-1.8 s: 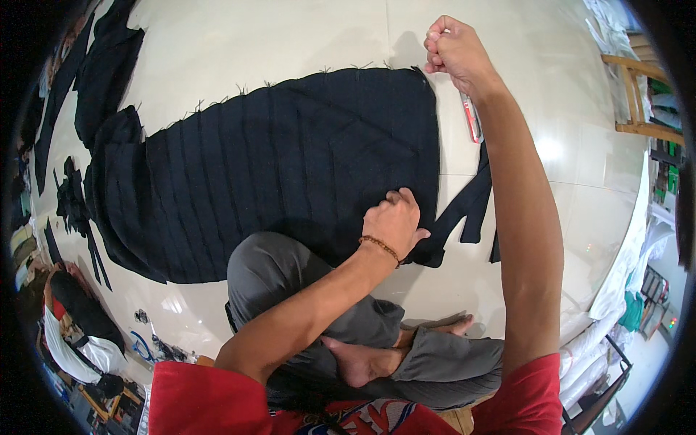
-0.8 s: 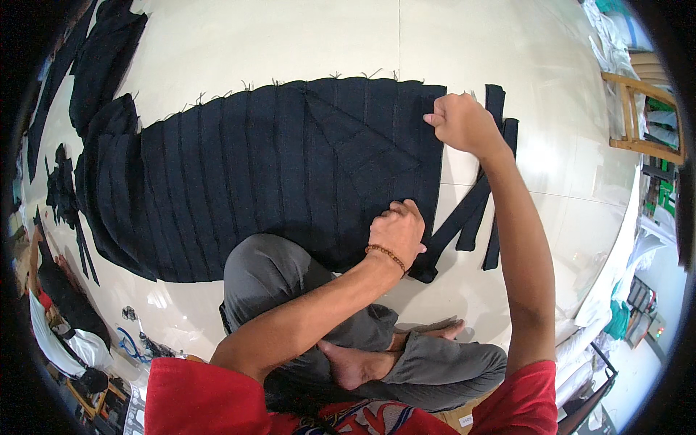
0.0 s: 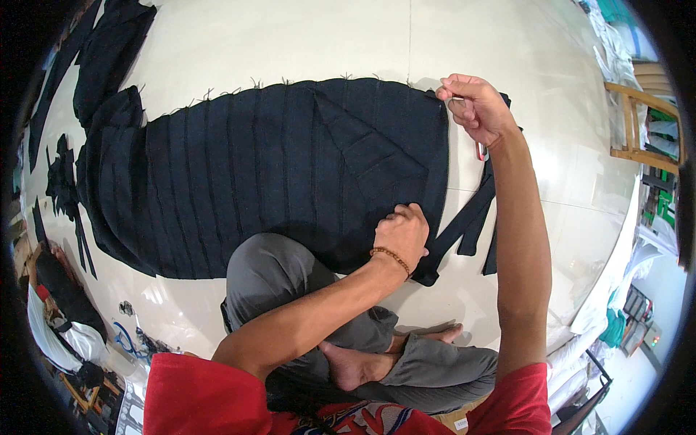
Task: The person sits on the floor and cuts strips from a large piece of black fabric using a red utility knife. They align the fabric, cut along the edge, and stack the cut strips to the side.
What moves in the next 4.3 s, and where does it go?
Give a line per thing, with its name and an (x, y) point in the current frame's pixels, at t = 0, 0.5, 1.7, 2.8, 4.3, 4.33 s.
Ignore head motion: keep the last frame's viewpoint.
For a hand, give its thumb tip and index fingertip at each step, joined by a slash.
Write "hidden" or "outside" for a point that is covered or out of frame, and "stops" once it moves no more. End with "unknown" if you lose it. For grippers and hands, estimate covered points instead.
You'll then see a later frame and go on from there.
large black fabric panel: (291, 172) (291, 173) (263, 180) (251, 212) stops
left hand: (422, 251)/(403, 222) (423, 251)/(406, 219) (426, 249)/(407, 216) (343, 244)/(332, 237) (357, 257)/(343, 232) (356, 258)/(341, 234)
right hand: (446, 79)/(449, 89) (445, 77)/(444, 79) (641, 75)/(637, 82) (508, 385)/(514, 382) (426, 270)/(437, 248) (419, 265)/(430, 242)

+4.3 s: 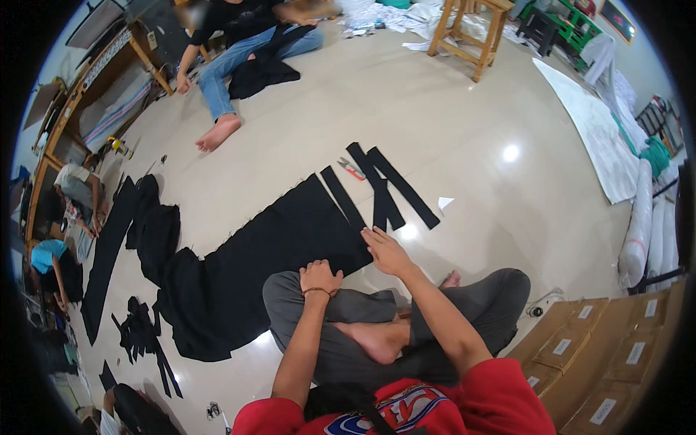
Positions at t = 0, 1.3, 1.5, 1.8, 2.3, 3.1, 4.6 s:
black fabric strip: (344, 199) (353, 198) (356, 198) (362, 201) (368, 205) (386, 213) (404, 198)
black fabric strip: (380, 210) (383, 210) (385, 211) (391, 216) (398, 218) (410, 218) (423, 210)
left hand: (339, 273)/(325, 266) (348, 272)/(340, 246) (348, 275)/(340, 251) unknown
right hand: (373, 249)/(367, 233) (370, 251)/(371, 229) (371, 254)/(377, 233) (373, 260)/(385, 235) (375, 269)/(393, 245) (391, 265)/(413, 247) (388, 200)/(390, 195)

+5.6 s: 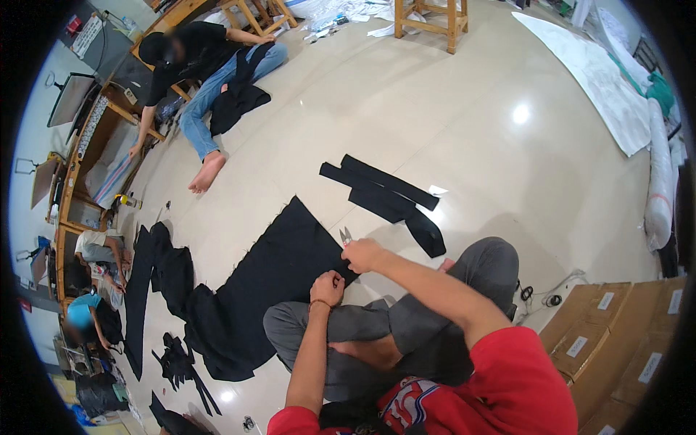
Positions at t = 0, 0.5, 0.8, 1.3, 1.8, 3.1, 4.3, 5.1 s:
red-handled thread snips: (347, 239) (353, 243) (353, 243) (353, 243) (353, 243) (353, 243) (353, 243) (378, 241)
black fabric strip: (391, 209) (391, 209) (394, 214) (395, 219) (389, 210) (395, 221) (375, 192) (380, 185)
black fabric strip: (406, 213) (406, 213) (402, 218) (399, 219) (391, 210) (396, 220) (377, 190) (382, 183)
left hand: (344, 279)/(340, 279) (384, 236)/(380, 231) (383, 199)/(376, 195) (377, 193)/(368, 191) (351, 173)/(343, 174) (354, 202)/(344, 197) (315, 272)/(312, 271) (362, 267)/(371, 273)
right hand: (354, 259)/(356, 255) (432, 231)/(434, 222) (424, 233)/(425, 224) (421, 223)/(421, 220) (427, 232)/(438, 230) (448, 244)/(449, 243) (411, 205)/(417, 201) (394, 252)/(394, 247)

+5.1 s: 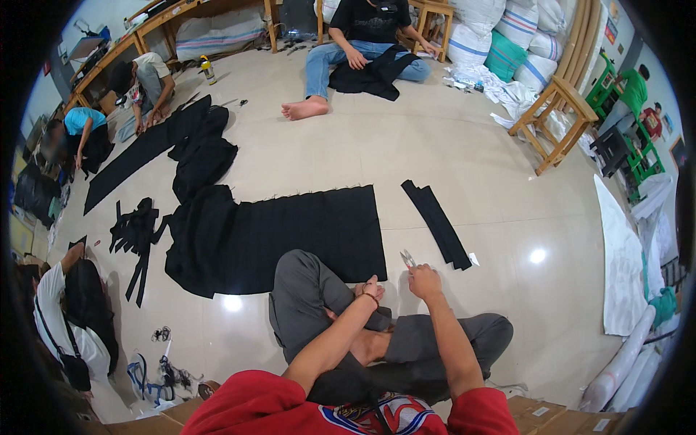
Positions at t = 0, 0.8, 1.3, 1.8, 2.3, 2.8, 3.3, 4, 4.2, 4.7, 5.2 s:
large black fabric panel: (278, 234) (280, 238) (280, 237) (280, 239) (277, 238) (279, 244) (293, 242) (296, 243) (291, 243) (284, 242) (285, 238)
red-handled thread snips: (410, 262) (423, 276) stops
left hand: (375, 275)/(375, 284) (372, 271)/(370, 276) (346, 237)/(343, 239) (340, 215)/(341, 206) (241, 273)/(222, 267) (239, 238)/(226, 226) (240, 219)/(235, 205) (237, 209)/(231, 209) (215, 236)/(213, 241) (236, 266)/(231, 270) (230, 268)/(226, 271)
right hand: (411, 280)/(413, 276) (384, 273)/(382, 278) (385, 279)/(385, 283) (384, 282)/(385, 285) (396, 276)/(397, 280) (423, 267)/(431, 272) (412, 239)/(419, 227) (407, 213)/(415, 213) (412, 244)/(418, 243) (417, 258)/(418, 259) (420, 259)/(423, 258)

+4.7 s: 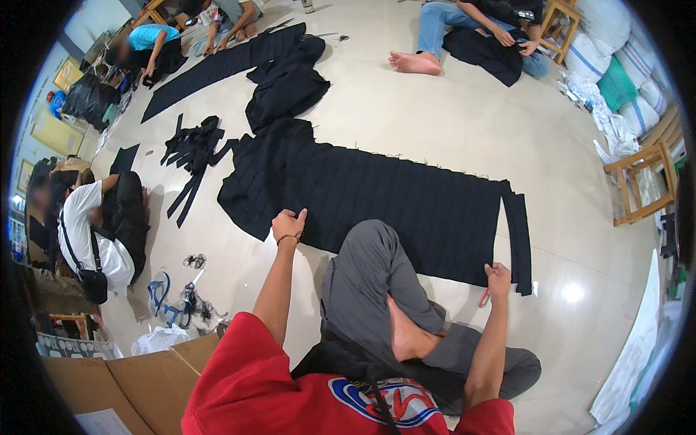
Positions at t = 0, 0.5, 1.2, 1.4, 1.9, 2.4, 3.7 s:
large black fabric panel: (361, 201) (364, 198) (369, 200) (371, 202) (386, 210) (401, 196) (410, 207)
left hand: (301, 213)/(293, 215) (294, 213)/(289, 216) (293, 224)/(285, 217) (349, 197)/(346, 186) (360, 167)/(355, 160) (400, 182)/(401, 167) (466, 261)/(468, 257)
right hand: (487, 265)/(487, 267) (489, 267)/(493, 268) (485, 270)/(488, 269) (490, 267)/(491, 267) (498, 288)/(498, 288) (478, 273)/(481, 264) (477, 256)/(474, 262)

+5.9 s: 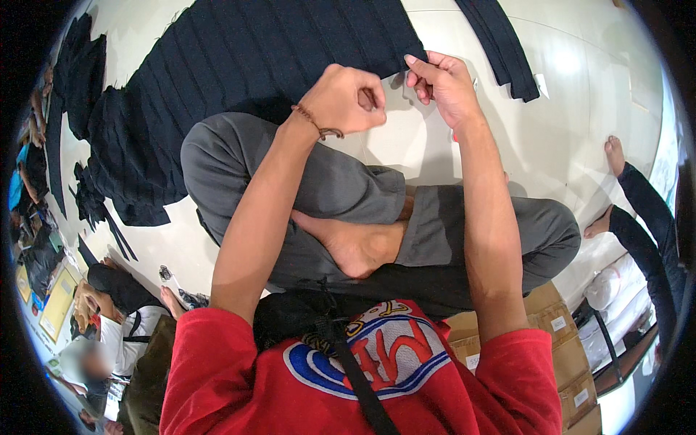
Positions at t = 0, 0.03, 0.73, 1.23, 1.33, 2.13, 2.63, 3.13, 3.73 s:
left hand: (382, 116)/(380, 105) (379, 109)/(376, 99) (396, 96)/(391, 96) (381, 89)/(378, 93) (347, 48)/(352, 56) (332, 24)/(338, 34) (389, 74)/(391, 56) (386, 68)/(376, 54) (376, 68)/(389, 65)

